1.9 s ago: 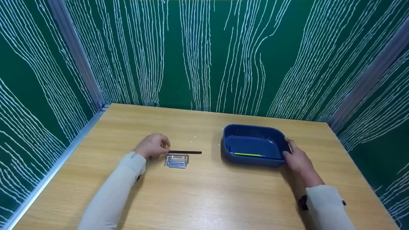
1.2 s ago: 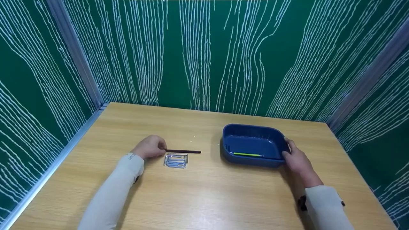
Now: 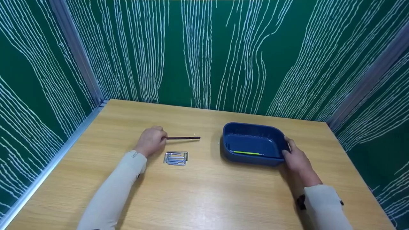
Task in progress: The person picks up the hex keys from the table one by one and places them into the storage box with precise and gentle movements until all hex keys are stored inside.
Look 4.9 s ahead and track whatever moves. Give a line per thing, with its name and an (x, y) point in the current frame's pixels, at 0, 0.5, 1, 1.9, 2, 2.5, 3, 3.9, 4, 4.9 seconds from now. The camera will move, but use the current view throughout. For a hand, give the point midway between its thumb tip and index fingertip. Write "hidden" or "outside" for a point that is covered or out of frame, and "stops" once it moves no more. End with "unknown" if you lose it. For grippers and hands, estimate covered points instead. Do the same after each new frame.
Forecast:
dark brown pencil: (181, 138) (189, 132) (204, 129) (220, 132) (225, 133) (240, 136) (242, 140) (247, 145) (247, 145) (250, 147)
left hand: (174, 137) (183, 133) (198, 129) (219, 131) (223, 133) (234, 134) (238, 137) (245, 141) (245, 142) (249, 143)

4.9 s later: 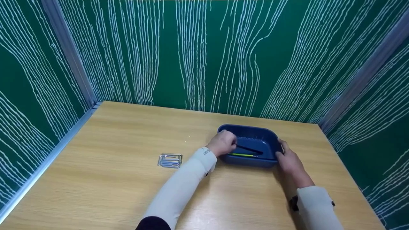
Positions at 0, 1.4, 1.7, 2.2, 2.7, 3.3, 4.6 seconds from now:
left hand: (243, 145) (245, 148) (244, 149) (240, 149) (245, 149) (249, 140) (223, 137)

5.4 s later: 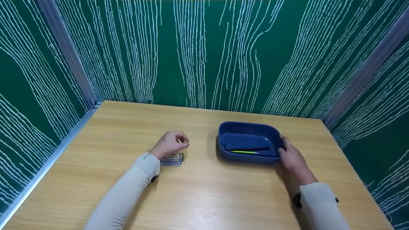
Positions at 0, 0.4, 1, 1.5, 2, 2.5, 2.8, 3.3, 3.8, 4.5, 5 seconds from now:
large silver hex key: (176, 153) (176, 153) (179, 153) (179, 152) (179, 151) (179, 151) (179, 150) (179, 147) (179, 145) (179, 143) (183, 138)
left hand: (197, 143) (189, 147) (187, 151) (186, 151) (185, 150) (184, 150) (184, 151) (184, 148) (184, 147) (186, 144) (190, 139)

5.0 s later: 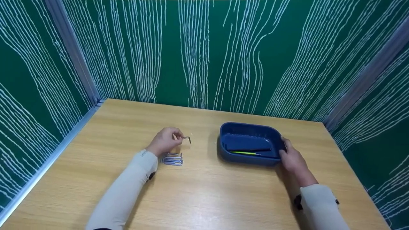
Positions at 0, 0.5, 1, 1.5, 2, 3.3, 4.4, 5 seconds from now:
large silver hex key: (185, 137) (190, 138) (197, 136) (213, 133) (224, 133) (240, 138) (241, 145) (241, 148)
left hand: (191, 139) (197, 139) (204, 136) (219, 133) (231, 132) (248, 137) (247, 144) (247, 145)

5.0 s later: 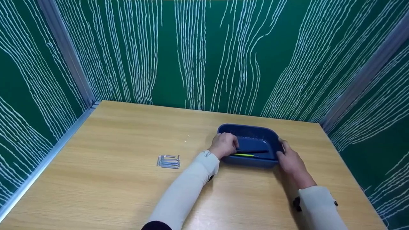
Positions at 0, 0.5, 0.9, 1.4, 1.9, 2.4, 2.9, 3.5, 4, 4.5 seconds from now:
left hand: (245, 147) (244, 148) (245, 149) (248, 148) (249, 144) (243, 145) (229, 150) (202, 148) (188, 149) (183, 153)

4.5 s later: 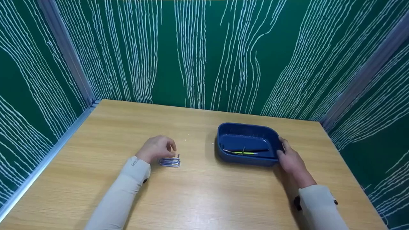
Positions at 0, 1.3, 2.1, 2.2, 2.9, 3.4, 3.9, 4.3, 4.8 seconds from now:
small silver hex key: hidden (173, 156) (174, 154) (174, 153) (182, 146) (191, 144) (199, 143) (204, 142) (215, 140)
left hand: (183, 152) (181, 155) (182, 154) (182, 154) (191, 147) (200, 146) (208, 144) (213, 143) (222, 140)

